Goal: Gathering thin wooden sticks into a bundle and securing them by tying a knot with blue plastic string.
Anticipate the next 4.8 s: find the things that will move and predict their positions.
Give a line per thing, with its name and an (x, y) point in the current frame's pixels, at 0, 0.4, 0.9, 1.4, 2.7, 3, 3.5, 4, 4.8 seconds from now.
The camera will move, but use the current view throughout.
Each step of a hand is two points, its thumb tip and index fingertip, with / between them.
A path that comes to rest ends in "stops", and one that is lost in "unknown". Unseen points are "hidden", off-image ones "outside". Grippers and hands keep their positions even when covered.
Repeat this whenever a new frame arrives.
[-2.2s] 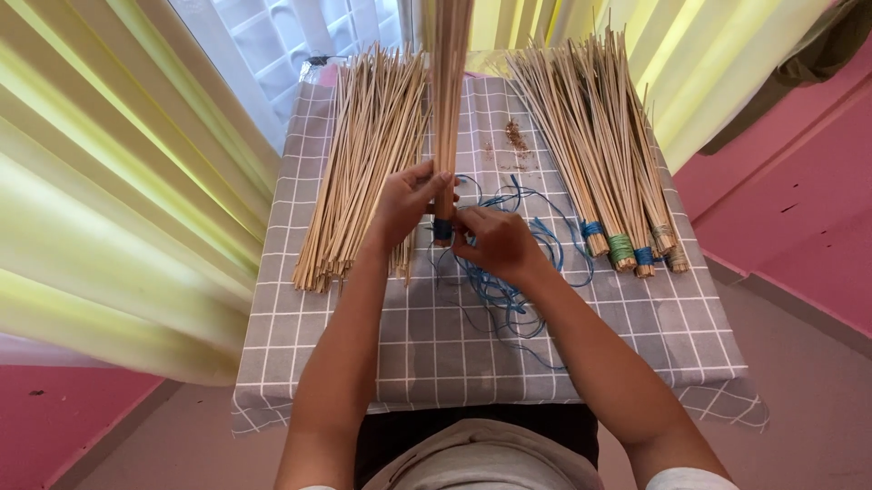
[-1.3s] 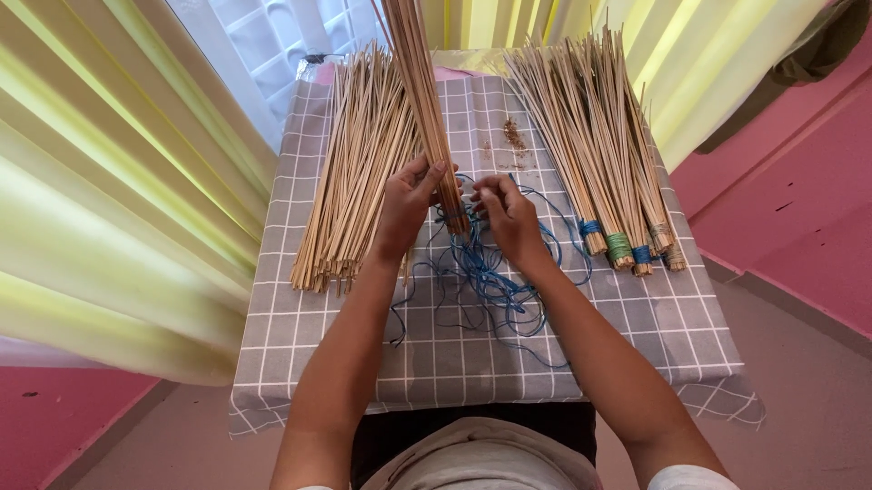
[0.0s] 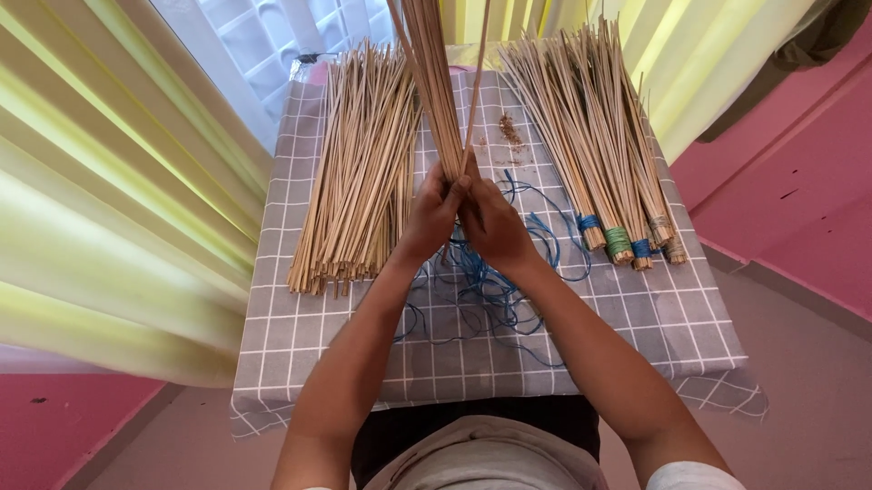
bundle of thin wooden sticks: (437, 88) (411, 90) (354, 72) (346, 83) (362, 147) (369, 151) (366, 150) stops
left hand: (459, 185)/(461, 163) (441, 165)/(448, 142) (399, 117)/(404, 96) (347, 143)/(357, 144) (377, 199)/(331, 181) (405, 191)/(378, 146) (420, 197)/(424, 177) (407, 192)/(408, 169) (423, 190)/(412, 168)
right hand: (458, 198)/(464, 155) (448, 209)/(465, 161) (478, 231)/(473, 238) (550, 223)/(507, 258) (492, 209)/(478, 224) (492, 211)/(478, 224) (489, 215)/(476, 227) stops

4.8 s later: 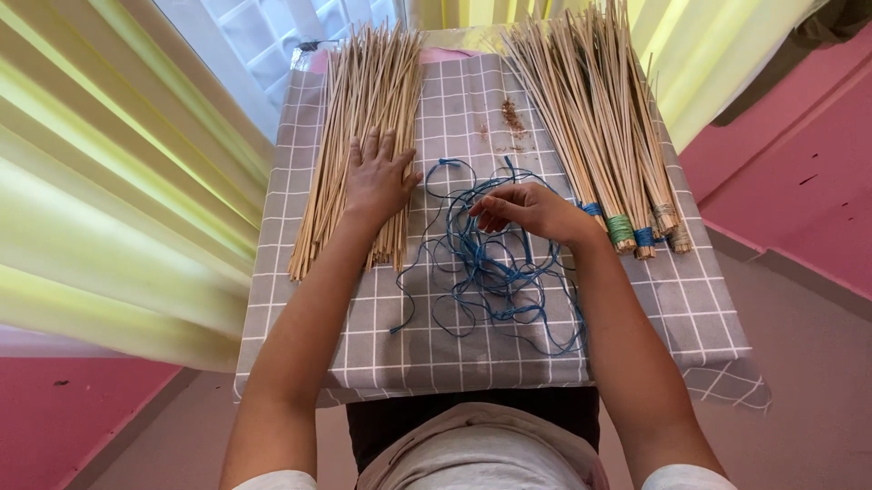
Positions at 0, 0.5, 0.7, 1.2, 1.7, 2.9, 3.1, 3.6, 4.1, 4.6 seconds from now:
left hand: (423, 176)/(412, 154) (418, 194)/(423, 185) (418, 258)/(423, 235) (413, 270)/(411, 245) (418, 253)/(414, 236) (520, 254)/(527, 249) (502, 278)/(498, 277) (466, 334)/(474, 324) (468, 292)/(474, 294) (444, 167)/(451, 154)
right hand: (483, 203)/(471, 214) (485, 201)/(470, 213) (485, 202)/(471, 213) (485, 201)/(472, 212) (499, 168)/(493, 179) (545, 141)/(529, 152) (540, 144)/(536, 147) (507, 178)/(509, 172) (508, 164)/(523, 181) (524, 153)/(530, 160)

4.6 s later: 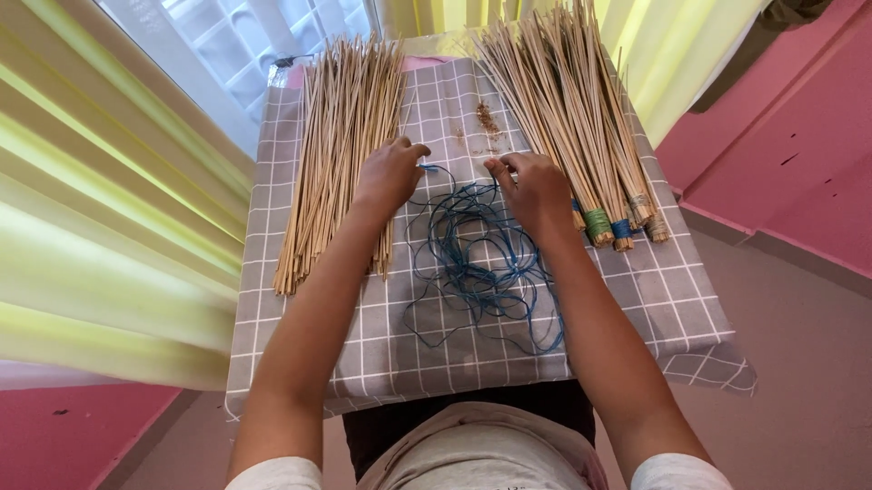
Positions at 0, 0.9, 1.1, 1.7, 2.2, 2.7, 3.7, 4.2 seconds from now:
tangled blue plastic string: (481, 252) (492, 260) (494, 260) (485, 254) (494, 253) (489, 250) (499, 258) (498, 253)
left hand: (421, 172)/(427, 159) (482, 240)/(485, 238) (467, 261)/(473, 252) (436, 322)/(436, 320) (475, 250)/(486, 248) (438, 190)/(433, 196) (494, 220)/(501, 222) (491, 216)/(505, 216)
right hand: (493, 155)/(502, 160) (549, 124)/(527, 139) (546, 126)/(526, 138) (496, 157)/(501, 158) (515, 145)/(507, 151) (529, 139)/(525, 141) (568, 117)/(548, 124) (592, 129)/(588, 140)

